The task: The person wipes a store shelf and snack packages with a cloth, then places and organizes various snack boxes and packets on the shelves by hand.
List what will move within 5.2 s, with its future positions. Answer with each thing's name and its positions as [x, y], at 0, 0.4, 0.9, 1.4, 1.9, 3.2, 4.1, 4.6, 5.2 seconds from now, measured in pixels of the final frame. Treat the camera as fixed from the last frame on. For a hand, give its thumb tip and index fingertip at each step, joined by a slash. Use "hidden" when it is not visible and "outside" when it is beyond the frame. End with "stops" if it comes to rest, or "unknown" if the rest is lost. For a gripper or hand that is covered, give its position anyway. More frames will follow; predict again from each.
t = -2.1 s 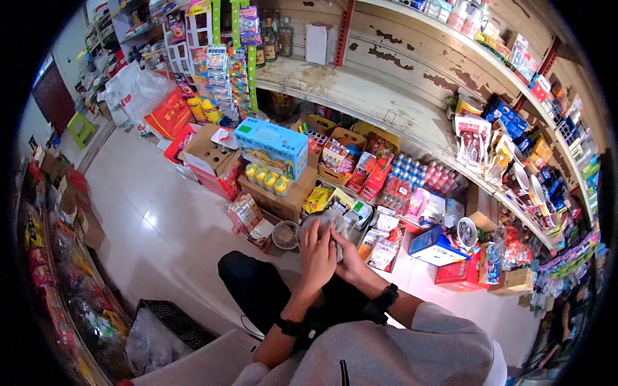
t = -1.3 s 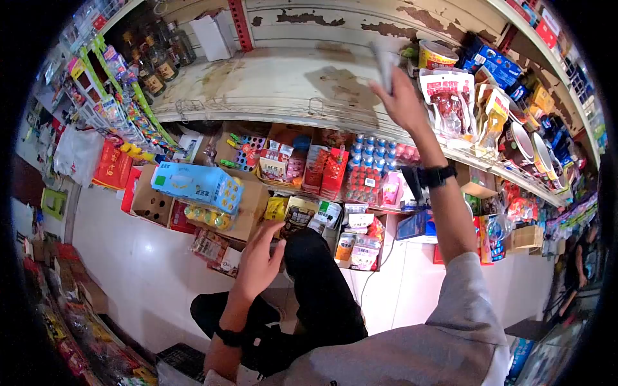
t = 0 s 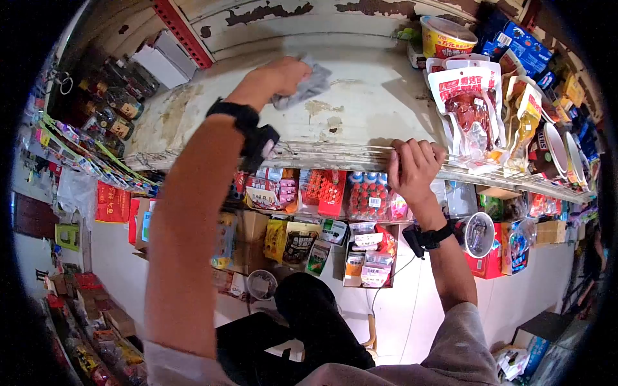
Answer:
gray cleaning cloth: [307, 83] [302, 83] [300, 75] [320, 90] [189, 109] [177, 110] [170, 273] [203, 299] [128, 237]
left hand: [294, 87]/[301, 75] [290, 85]/[300, 75] [286, 77]/[293, 65] [300, 102]/[312, 91] [173, 117]/[180, 110] [162, 114]/[167, 100] [156, 284]/[161, 269] [184, 309]/[195, 290] [117, 246]/[123, 226]
right hand: [394, 151]/[397, 149] [394, 152]/[397, 145] [396, 154]/[398, 147] [395, 156]/[399, 145] [401, 156]/[408, 143] [401, 152]/[407, 137] [393, 146]/[397, 133] [393, 144]/[399, 132] [393, 146]/[396, 137]

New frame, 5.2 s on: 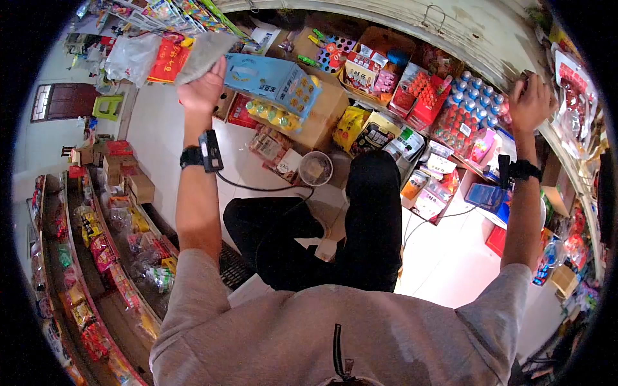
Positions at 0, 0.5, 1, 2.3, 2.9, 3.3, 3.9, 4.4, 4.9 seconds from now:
gray cleaning cloth: [205, 56] [234, 71] [234, 78] [234, 78] [234, 78] [234, 78] [234, 78] [221, 62] [292, 202]
yellow snack bag: [350, 128] [350, 128] [350, 128] [350, 128] [341, 110] [333, 142] [360, 162] [370, 175] [322, 177]
left hand: [185, 64]/[203, 45] [217, 92]/[224, 91] [264, 164]/[275, 161] [241, 200]/[248, 196] [255, 167]/[262, 163] [311, 194]/[313, 173] [275, 156]/[274, 149] [213, 73]/[208, 75] [258, 208]/[271, 183]
right hand: [522, 78]/[526, 73] [523, 82]/[529, 81] [523, 81]/[531, 76] [347, 147]/[349, 150] [351, 124]/[350, 123] [358, 175]/[359, 173] [385, 159]/[354, 147] [401, 172]/[365, 155] [312, 196]/[306, 167]

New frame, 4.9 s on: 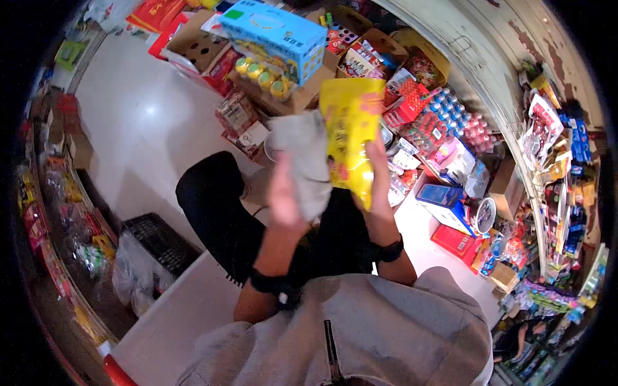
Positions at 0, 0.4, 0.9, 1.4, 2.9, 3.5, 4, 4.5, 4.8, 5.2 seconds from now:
gray cleaning cloth: [303, 159] [275, 169] [252, 135] [276, 138] [291, 170] [267, 162] [264, 181] [251, 165] [246, 154] [267, 179]
yellow snack bag: [351, 135] [287, 164] [307, 205] [321, 175] [314, 137] [313, 148] [321, 136] [308, 138] [310, 135] [307, 128]
left hand: [284, 153]/[297, 130] [247, 157]/[265, 136] [223, 137]/[247, 129] [239, 144]/[257, 125] [295, 178]/[284, 161] [269, 177]/[269, 161] [233, 190]/[255, 167] [239, 174]/[261, 150] [232, 168]/[249, 148] [233, 177]/[254, 148]
right hand: [367, 144]/[353, 118] [297, 197]/[281, 160] [311, 224]/[292, 189] [342, 165]/[310, 154] [312, 141]/[333, 117] [324, 144]/[327, 128] [333, 134]/[336, 124] [313, 147]/[322, 137] [317, 146]/[324, 139] [321, 143]/[332, 131]

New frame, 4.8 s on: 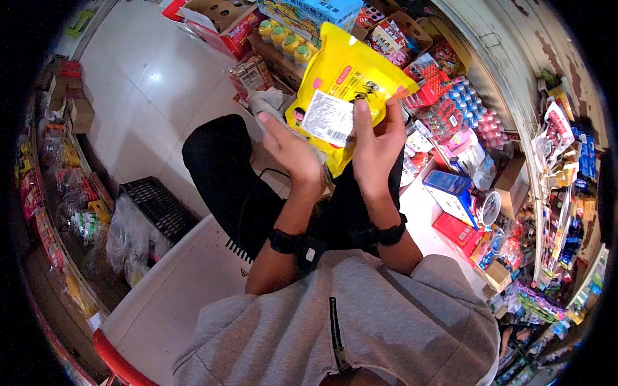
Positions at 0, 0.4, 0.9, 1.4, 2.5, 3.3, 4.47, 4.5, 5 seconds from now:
gray cleaning cloth: [272, 108] [291, 136] [295, 141] [286, 130] [257, 112] [266, 119] [341, 164] [343, 169] [298, 185]
yellow snack bag: [346, 95] [344, 87] [330, 98] [373, 99] [313, 143] [303, 136] [348, 96] [349, 96] [371, 100]
left hand: [262, 115]/[279, 100] [261, 126]/[286, 100] [254, 126]/[273, 110] [248, 127]/[275, 108] [292, 128]/[278, 105] [290, 127]/[268, 112] [342, 194]/[355, 163] [343, 198]/[356, 167] [284, 188]/[285, 171]
right hand: [361, 102]/[368, 97] [368, 98]/[378, 90] [351, 111]/[360, 98] [369, 122]/[389, 99] [325, 156]/[324, 111] [304, 158]/[301, 105] [387, 86]/[342, 77] [389, 85]/[343, 76] [429, 73]/[361, 52]

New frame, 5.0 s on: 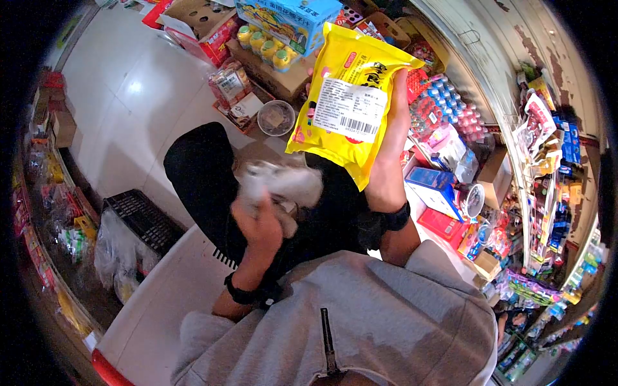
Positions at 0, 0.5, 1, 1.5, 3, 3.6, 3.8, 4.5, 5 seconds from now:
gray cleaning cloth: [282, 191] [283, 167] [253, 157] [283, 116] [320, 164] [274, 168] [282, 165] [308, 117] [288, 87]
yellow snack bag: [351, 102] [321, 106] [303, 113] [307, 104] [309, 106] [352, 99] [342, 99] [421, 42] outside
left hand: [269, 195]/[269, 177] [305, 170]/[295, 158] [271, 158]/[264, 156] [275, 140]/[261, 97] [325, 188]/[337, 151] [259, 163]/[262, 156] [269, 144]/[274, 134] [304, 100]/[295, 85] [284, 82]/[282, 82]
right hand: [409, 74]/[340, 56] [350, 92]/[347, 64] [328, 116]/[311, 104] [309, 120]/[306, 99] [373, 103]/[317, 90] [400, 88]/[358, 73] [390, 89]/[349, 73] [428, 73]/[435, 45] outside

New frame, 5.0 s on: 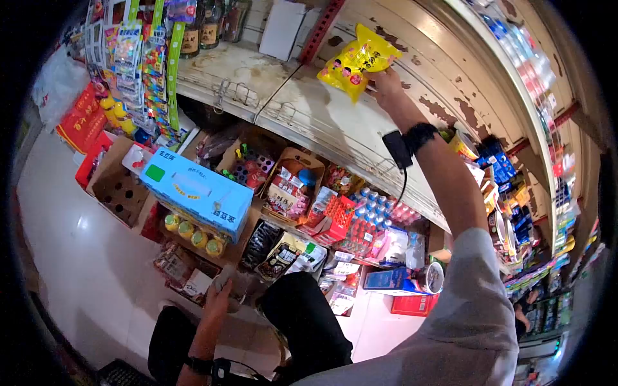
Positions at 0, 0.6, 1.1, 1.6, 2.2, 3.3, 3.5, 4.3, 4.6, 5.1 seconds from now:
gray cleaning cloth: [232, 284] [220, 275] [228, 274] [224, 303] [221, 347] [246, 344] [252, 336] [274, 312] [249, 312] [284, 335]
yellow snack bag: [358, 64] [333, 51] [336, 52] hidden hidden hidden hidden hidden hidden hidden
black and gold snack pouch: [281, 257] [281, 257] [281, 257] [281, 257] [281, 257] [280, 260] [297, 243] [318, 314] [302, 308] [299, 303]
left hand: [227, 284]/[225, 277] [214, 275]/[215, 276] [219, 275]/[214, 276] unknown
right hand: [365, 72]/[369, 64] [339, 58]/[342, 51] [352, 58]/[350, 57] unknown

